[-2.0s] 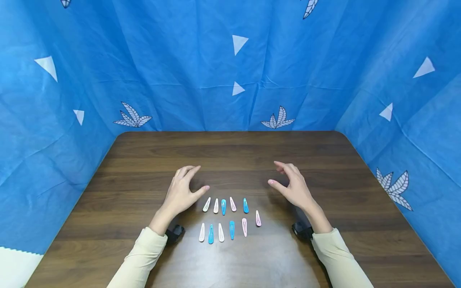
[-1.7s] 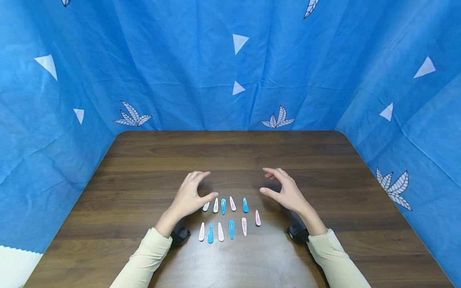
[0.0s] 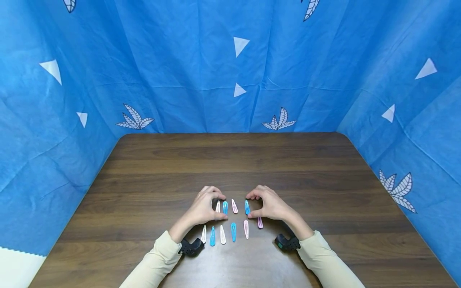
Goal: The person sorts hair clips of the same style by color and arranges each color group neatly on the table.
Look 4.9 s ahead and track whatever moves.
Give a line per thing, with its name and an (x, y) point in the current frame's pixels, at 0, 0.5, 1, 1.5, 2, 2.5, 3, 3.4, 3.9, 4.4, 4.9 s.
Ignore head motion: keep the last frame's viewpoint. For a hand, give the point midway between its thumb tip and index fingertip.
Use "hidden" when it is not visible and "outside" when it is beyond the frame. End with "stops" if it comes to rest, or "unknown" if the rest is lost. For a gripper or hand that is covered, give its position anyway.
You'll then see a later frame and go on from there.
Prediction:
blue hair clip: (225, 208) (225, 208) (225, 206) (214, 180) (215, 160) (218, 160) stops
blue hair clip: (247, 208) (247, 208) (247, 206) (248, 179) (236, 160) (228, 160) (225, 164) stops
left hand: (226, 210) (225, 212) (225, 210) (214, 182) (214, 161) (217, 161) stops
right hand: (246, 210) (246, 211) (246, 209) (247, 182) (235, 161) (227, 161) (223, 165) (223, 166) (222, 167) (226, 164) (236, 203)

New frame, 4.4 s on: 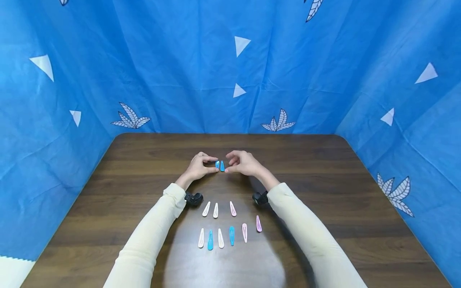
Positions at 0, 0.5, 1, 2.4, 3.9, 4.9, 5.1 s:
blue hair clip: (210, 240) (210, 240) (210, 240) (211, 240) (230, 185) (229, 162) (229, 164)
right hand: (225, 165) (235, 206) (227, 232) (210, 244) (228, 187) (228, 163) (228, 165)

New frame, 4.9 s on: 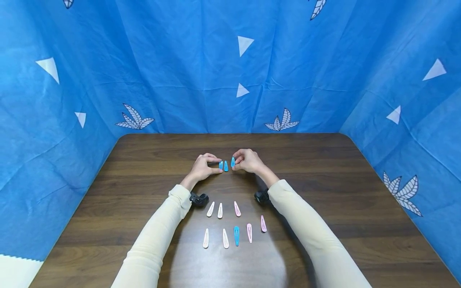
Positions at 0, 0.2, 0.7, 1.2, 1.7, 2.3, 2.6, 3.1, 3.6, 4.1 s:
right hand: (232, 163) (232, 165) (231, 166) (230, 167) (230, 167) (238, 169) (242, 180) (239, 217) (236, 235) (236, 240)

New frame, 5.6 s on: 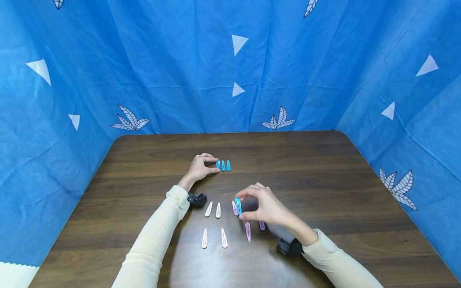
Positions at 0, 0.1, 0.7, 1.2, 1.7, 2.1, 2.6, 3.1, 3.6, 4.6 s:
blue hair clip: (238, 206) (239, 198) (235, 160) (235, 160) (234, 163) stops
right hand: (237, 210) (238, 202) (234, 161) (234, 161) (233, 165) (232, 166) (232, 166) (233, 165) (238, 166) (230, 190)

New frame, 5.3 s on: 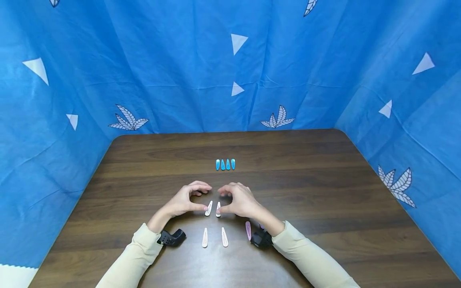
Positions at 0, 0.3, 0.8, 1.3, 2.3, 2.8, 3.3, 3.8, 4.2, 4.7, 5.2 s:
cream hair clip: (209, 209) (209, 209) (209, 209) (209, 209) (216, 179) stops
cream hair clip: (218, 210) (218, 210) (218, 210) (219, 210) (227, 177) stops
left hand: (208, 200) (209, 206) (210, 210) (210, 211) (216, 178) stops
right hand: (216, 204) (216, 209) (216, 213) (216, 213) (224, 179) (222, 180) (222, 181) (222, 181) (226, 189) (221, 225) (222, 235)

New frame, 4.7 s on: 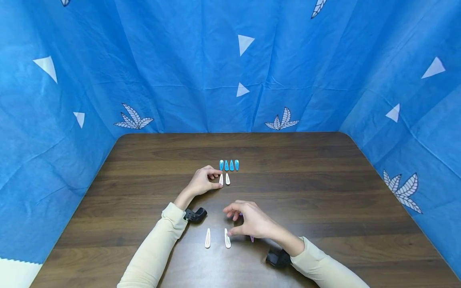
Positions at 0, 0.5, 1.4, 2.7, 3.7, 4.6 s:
cream hair clip: (227, 238) (227, 238) (227, 238) (228, 238) (237, 179) (234, 178)
right hand: (225, 226) (225, 235) (226, 240) (227, 244) (237, 181) (233, 181)

